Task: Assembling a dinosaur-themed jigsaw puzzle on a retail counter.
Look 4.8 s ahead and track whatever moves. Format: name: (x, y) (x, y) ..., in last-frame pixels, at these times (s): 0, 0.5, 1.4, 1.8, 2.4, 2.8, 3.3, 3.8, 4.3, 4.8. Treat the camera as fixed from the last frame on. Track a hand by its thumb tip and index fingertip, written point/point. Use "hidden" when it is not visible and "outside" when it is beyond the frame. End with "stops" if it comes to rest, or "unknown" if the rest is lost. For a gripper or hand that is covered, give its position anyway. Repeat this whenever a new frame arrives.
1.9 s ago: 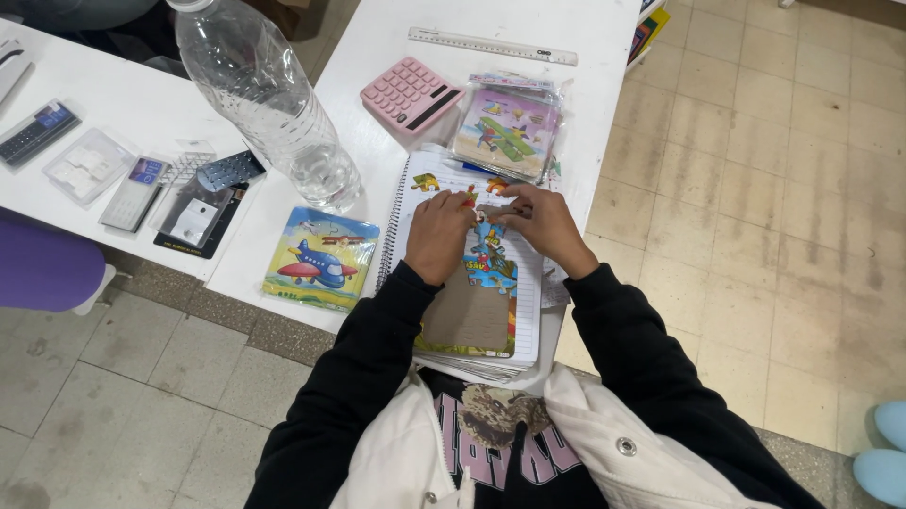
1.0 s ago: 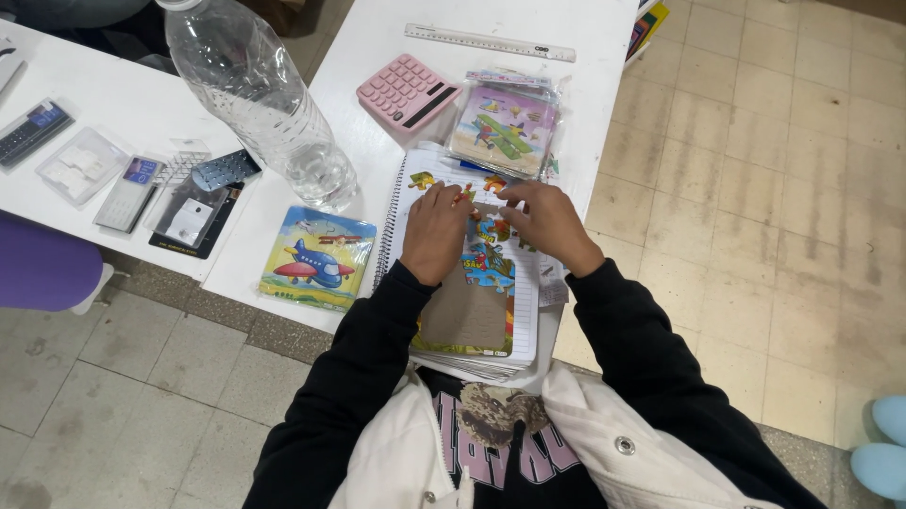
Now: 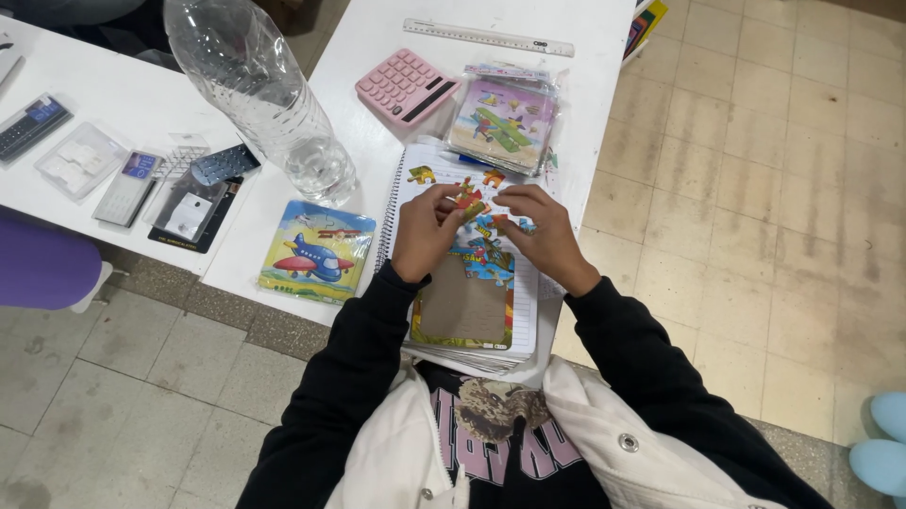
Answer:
sky-blue puzzle piece: hidden hidden hidden hidden (477, 221) (484, 219) (464, 259) (462, 270) stops
left hand: (463, 215)/(461, 190) (462, 280)/(467, 261) (459, 297)/(471, 272) (463, 299)/(475, 271) (459, 296)/(473, 273) (450, 272)/(452, 251) (455, 266)/(459, 248) (444, 264)/(449, 255) (455, 266)/(456, 264) (454, 301)/(461, 274)
right hand: (499, 226)/(493, 201) (495, 252)/(493, 233) (495, 289)/(491, 272) (501, 235)/(504, 221) (478, 230)/(492, 211) (485, 223)/(483, 213) (474, 266)/(470, 269) (481, 291)/(477, 269) (481, 291)/(472, 276) (517, 285)/(507, 267)

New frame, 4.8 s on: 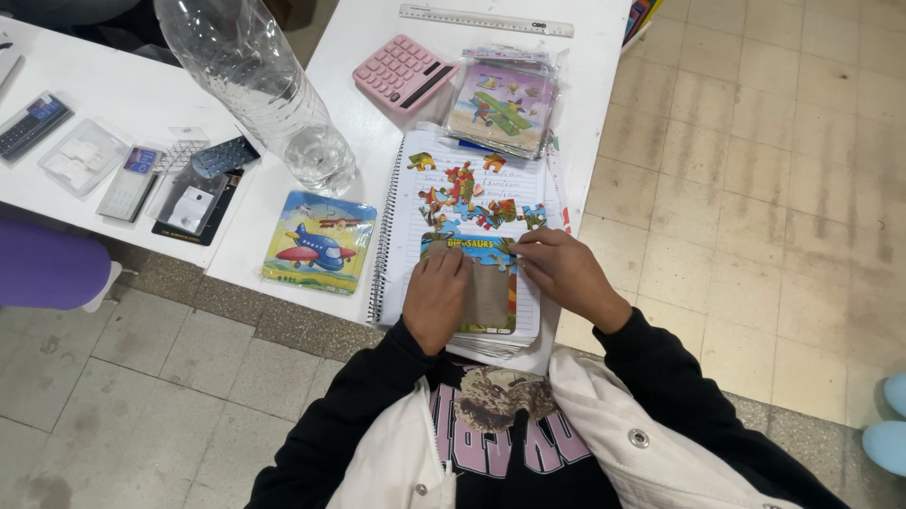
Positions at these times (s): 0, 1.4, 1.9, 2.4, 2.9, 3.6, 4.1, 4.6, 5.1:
green and blue puzzle piece: (534, 215) (534, 215) (526, 210) (519, 206) (519, 204) hidden hidden (525, 205) (525, 205)
left hand: (459, 284)/(465, 257) (468, 287)/(467, 254) (462, 265)/(460, 239) (422, 254)/(428, 221) (426, 251)/(430, 223) (420, 227)/(428, 211) (422, 223)/(419, 202) (413, 255)/(411, 216) (434, 277)/(411, 232)
right hand: (522, 266)/(512, 248) (504, 281)/(503, 266) (516, 226)/(513, 205) (503, 228)/(512, 202) (511, 201)/(507, 189) (473, 211)/(447, 195) (477, 206)/(462, 194) (494, 252)/(496, 231) (510, 263)/(507, 234)

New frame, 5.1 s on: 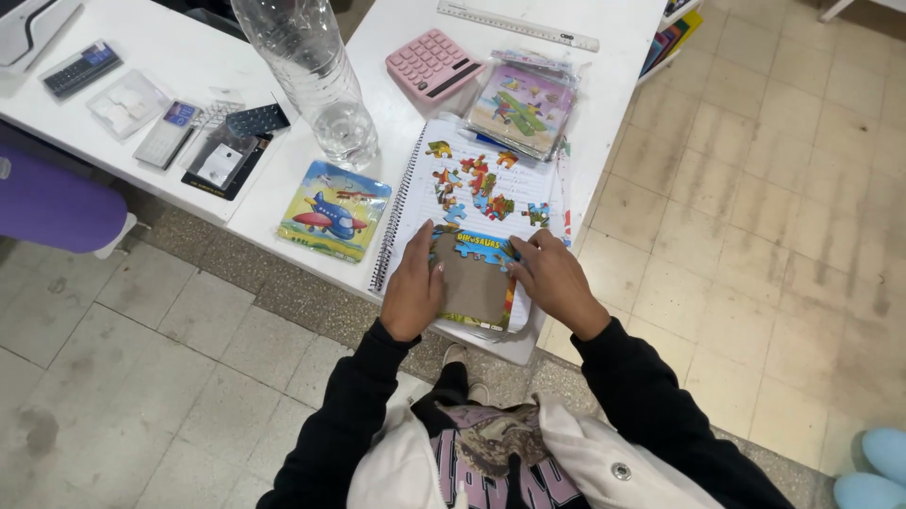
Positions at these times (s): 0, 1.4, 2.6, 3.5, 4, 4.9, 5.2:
dinosaur puzzle board: (473, 280) (441, 267) stops
blue and red puzzle piece: hidden hidden (464, 203) (455, 205) (435, 236) (431, 244) (432, 245)
left hand: (437, 267)/(423, 222) (450, 224)/(463, 181) (451, 213)/(459, 183) (442, 210)/(458, 184) (420, 228)/(426, 211) (422, 255)/(421, 244) (424, 251)/(429, 243)
right hand: (511, 266)/(512, 239) (483, 215)/(482, 194) (469, 215)/(482, 192) (461, 217)/(470, 208) (448, 240)/(447, 227) (461, 250)/(456, 230) (446, 265)/(443, 251)

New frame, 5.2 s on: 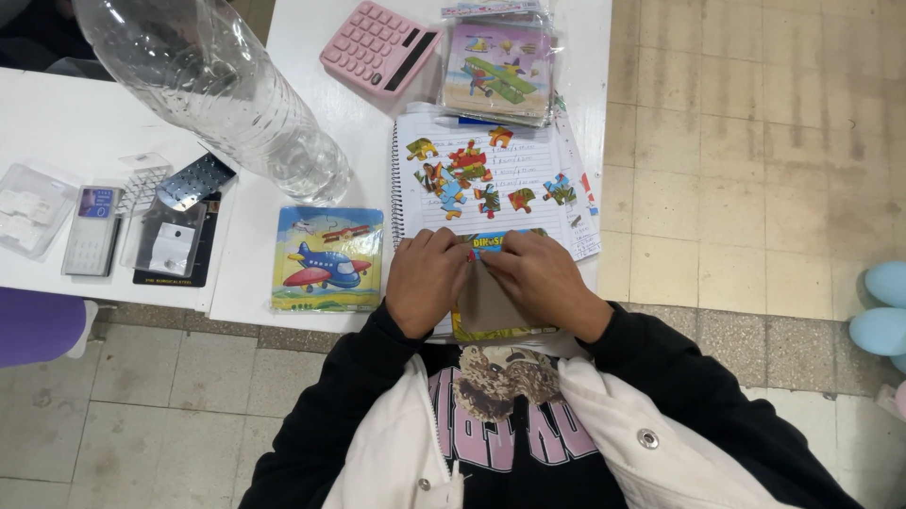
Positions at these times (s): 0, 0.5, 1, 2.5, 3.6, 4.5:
green and blue puzzle piece: (559, 188) (559, 188) (559, 188) (559, 188) (559, 188) (492, 236)
left hand: (465, 264)/(468, 254) (453, 282)/(465, 266) (441, 289)/(459, 260) (487, 321)/(490, 261) (503, 292)/(503, 249) (484, 240)/(482, 220)
right hand: (494, 271)/(485, 257) (496, 274)/(485, 258) (532, 267)/(520, 238) (522, 304)/(534, 229) (518, 297)/(519, 239) (500, 235)/(493, 223)

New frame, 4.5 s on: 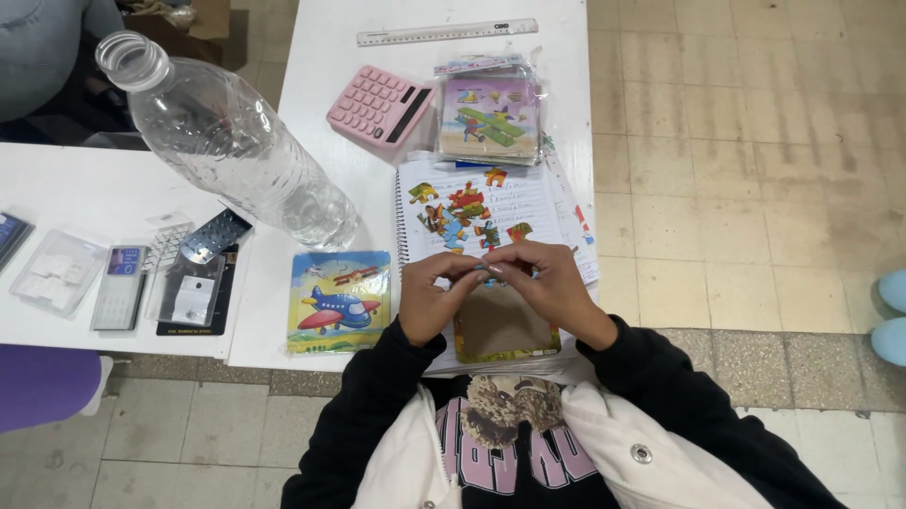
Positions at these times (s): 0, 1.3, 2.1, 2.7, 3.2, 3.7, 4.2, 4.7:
brown and orange puzzle piece: (432, 218) (432, 218) (432, 218) (433, 222) (446, 241) (455, 245) (428, 232) (421, 232)
left hand: (481, 275)/(478, 257) (426, 247)/(418, 231) (430, 246)/(423, 230) (427, 249)/(421, 233) (440, 246)/(440, 234) (448, 251)/(454, 238) (423, 249)/(419, 219) (434, 251)/(436, 238)
right hand: (495, 269)/(488, 258) (458, 250)/(463, 226) (455, 254)/(458, 223) (440, 241)/(445, 218) (464, 224)/(452, 216) (477, 250)/(471, 237) (497, 216)/(493, 194) (482, 258)/(491, 233)

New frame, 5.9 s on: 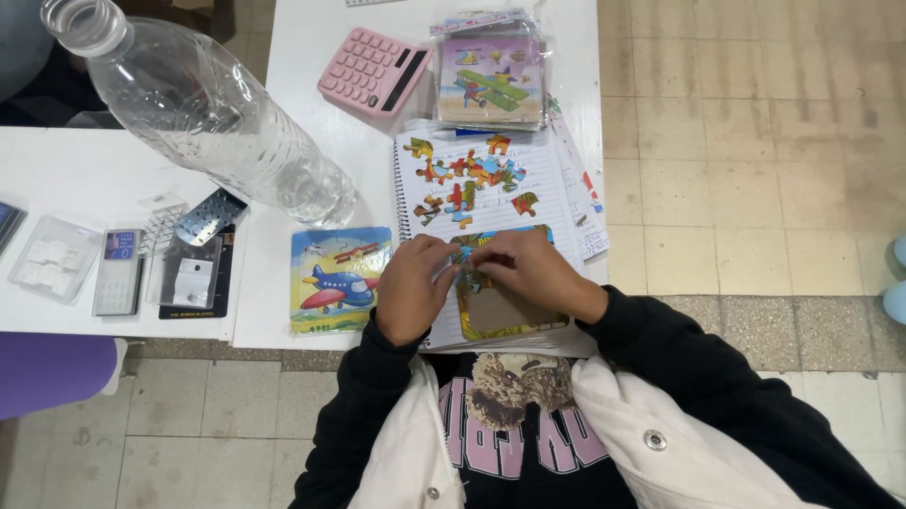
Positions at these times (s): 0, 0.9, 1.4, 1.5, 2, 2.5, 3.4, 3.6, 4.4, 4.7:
left hand: (455, 268)/(454, 249) (454, 272)/(461, 245) (453, 274)/(460, 247) (453, 274)/(459, 245) (453, 274)/(458, 250) (469, 294)/(475, 273) (480, 283)/(483, 254) (490, 281)/(489, 252) (494, 245)/(499, 230) (498, 249)/(502, 233)
right hand: (483, 268)/(476, 259) (478, 296)/(472, 275) (472, 291)/(472, 272) (473, 290)/(472, 271) (485, 283)/(469, 268) (539, 262)/(531, 239) (513, 278)/(503, 242) (506, 287)/(505, 246) (508, 253)/(506, 239) (508, 251)/(504, 237)

